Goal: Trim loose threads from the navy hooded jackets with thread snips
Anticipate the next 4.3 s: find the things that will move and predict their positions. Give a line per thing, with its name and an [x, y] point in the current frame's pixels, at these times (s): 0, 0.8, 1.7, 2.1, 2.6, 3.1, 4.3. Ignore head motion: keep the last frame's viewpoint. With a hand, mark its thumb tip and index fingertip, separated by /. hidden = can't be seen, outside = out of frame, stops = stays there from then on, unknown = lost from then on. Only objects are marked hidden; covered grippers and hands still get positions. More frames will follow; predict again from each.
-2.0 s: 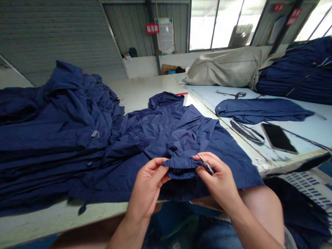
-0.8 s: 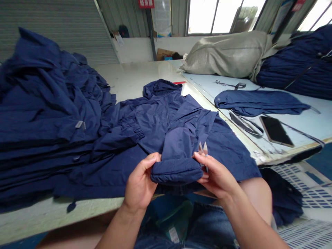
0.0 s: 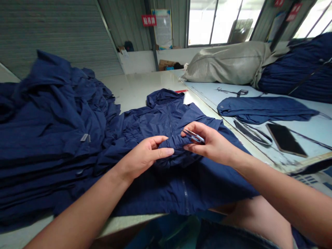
navy hooded jacket: [174, 149] [166, 140] [167, 143] [168, 145] [167, 144] stops
metal thread snips: [194, 136] [177, 145] [179, 147] [179, 134] [184, 130] [176, 152] [184, 127]
left hand: [177, 152]/[177, 146] [163, 140]/[167, 139] [169, 154]/[169, 153] [169, 155]/[169, 153] [169, 149]/[170, 148] [163, 143]/[163, 144] [163, 145]/[163, 146]
right hand: [186, 149]/[183, 138] [171, 150]/[168, 142] [171, 149]/[171, 151] [170, 138]/[176, 143] [174, 133]/[177, 139] [168, 155]/[165, 155] [176, 130]/[176, 133]

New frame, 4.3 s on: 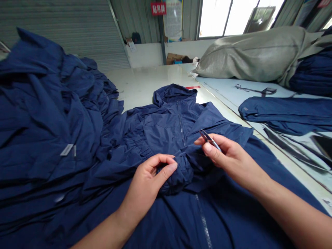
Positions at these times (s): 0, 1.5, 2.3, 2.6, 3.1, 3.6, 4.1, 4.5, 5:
navy hooded jacket: [183, 159] [183, 158] [185, 162] [185, 164] [183, 163] [183, 164] stops
metal thread snips: [211, 141] [197, 174] [201, 162] [200, 158] [204, 163] [214, 164] [206, 157] [213, 164] [215, 183]
left hand: [177, 164]/[177, 166] [182, 171]/[182, 176] [156, 149]/[150, 129] [173, 189]/[167, 176] [175, 175]/[173, 176] [167, 184]/[160, 178] [178, 176]/[169, 169] [151, 162]/[150, 168] [150, 162]/[147, 162]
right hand: [201, 147]/[195, 147] [192, 183]/[194, 179] [187, 172]/[192, 174] [190, 164]/[193, 176] [199, 187]/[196, 180] [207, 184]/[208, 177] [193, 177]/[198, 166] [206, 161]/[211, 170] [209, 166]/[215, 180]

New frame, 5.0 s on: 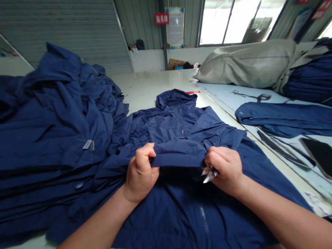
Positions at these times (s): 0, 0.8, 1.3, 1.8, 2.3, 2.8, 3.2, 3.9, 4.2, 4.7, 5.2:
metal thread snips: [210, 174] [205, 181] [207, 185] [202, 182] [207, 158] [207, 148] [212, 140] [198, 153] [202, 181] [198, 159] [189, 162]
left hand: [155, 156]/[153, 155] [150, 159]/[151, 171] [146, 157]/[147, 167] [174, 157]/[172, 161] [175, 160]/[180, 148] [193, 176]/[182, 162] [185, 166]/[190, 162] [180, 161]/[183, 162] [178, 157]/[181, 159] [179, 156]/[179, 163] [183, 161]/[183, 160]
right hand: [205, 159]/[210, 171] [202, 175]/[203, 176] [206, 175]/[207, 178] [198, 173]/[199, 174] [191, 155]/[198, 162] [190, 153]/[193, 150] [198, 143]/[205, 152] [183, 160]/[185, 159] [191, 175]/[186, 169] [192, 166]/[188, 161] [188, 166]/[189, 166]

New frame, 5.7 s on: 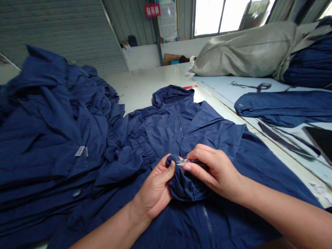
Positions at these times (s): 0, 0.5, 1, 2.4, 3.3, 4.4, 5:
metal thread snips: [187, 163] [187, 163] [191, 155] [205, 142] [198, 157] [189, 170] [189, 170]
left hand: [180, 163]/[181, 162] [181, 163]/[181, 162] [181, 163]/[182, 165] [177, 171]/[178, 157] [179, 161]/[175, 171] [179, 164]/[172, 177] [179, 162]/[172, 176]
right hand: [185, 168]/[188, 168] [185, 167]/[189, 169] [189, 159]/[187, 167] [195, 149]/[204, 156] [185, 182]/[178, 163] [190, 180]/[185, 170] [190, 180]/[184, 171]

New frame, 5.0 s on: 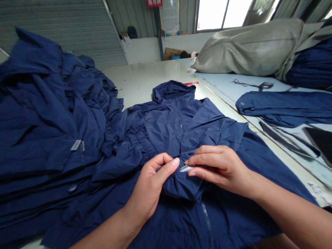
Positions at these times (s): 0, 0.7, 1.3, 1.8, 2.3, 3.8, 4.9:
navy hooded jacket: [182, 154] [183, 155] [185, 163] [185, 162] [183, 160] [182, 161] [182, 158]
metal thread snips: [190, 167] [201, 154] [222, 151] [204, 164] [201, 155] [204, 144] [205, 137]
left hand: [180, 159]/[173, 173] [180, 160]/[178, 170] [160, 161]/[159, 175] [166, 163]/[169, 160] [172, 153]/[169, 150] [164, 151]/[167, 158] [166, 156]/[165, 144]
right hand: [191, 177]/[185, 169] [189, 165]/[187, 156] [208, 164]/[207, 159] [200, 166]/[197, 163] [196, 157]/[190, 154] [197, 151]/[205, 158] [198, 141]/[193, 143]

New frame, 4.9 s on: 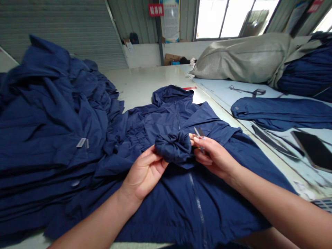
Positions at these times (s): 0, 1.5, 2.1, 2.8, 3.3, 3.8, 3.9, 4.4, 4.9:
navy hooded jacket: [179, 156] [181, 156] [182, 156] [181, 158] [183, 160] [187, 167] [193, 178] [207, 224] [197, 173]
metal thread snips: [200, 137] [193, 146] [199, 144] [204, 143] [197, 152] [216, 117] [237, 110] [242, 226] [234, 178]
left hand: [164, 155]/[164, 143] [160, 143]/[172, 142] [163, 158]/[175, 163] [175, 157]/[177, 159] [175, 167]/[172, 169] [171, 136]/[168, 135] [168, 128]/[163, 131] [195, 209]/[189, 186] [160, 206]/[151, 184]
right hand: [194, 141]/[190, 143] [187, 158]/[189, 156] [190, 153]/[192, 156] [201, 161]/[190, 149] [190, 175]/[196, 165] [214, 121]/[213, 116] [218, 124]/[215, 112] outside/[204, 198] [229, 184]/[222, 175]

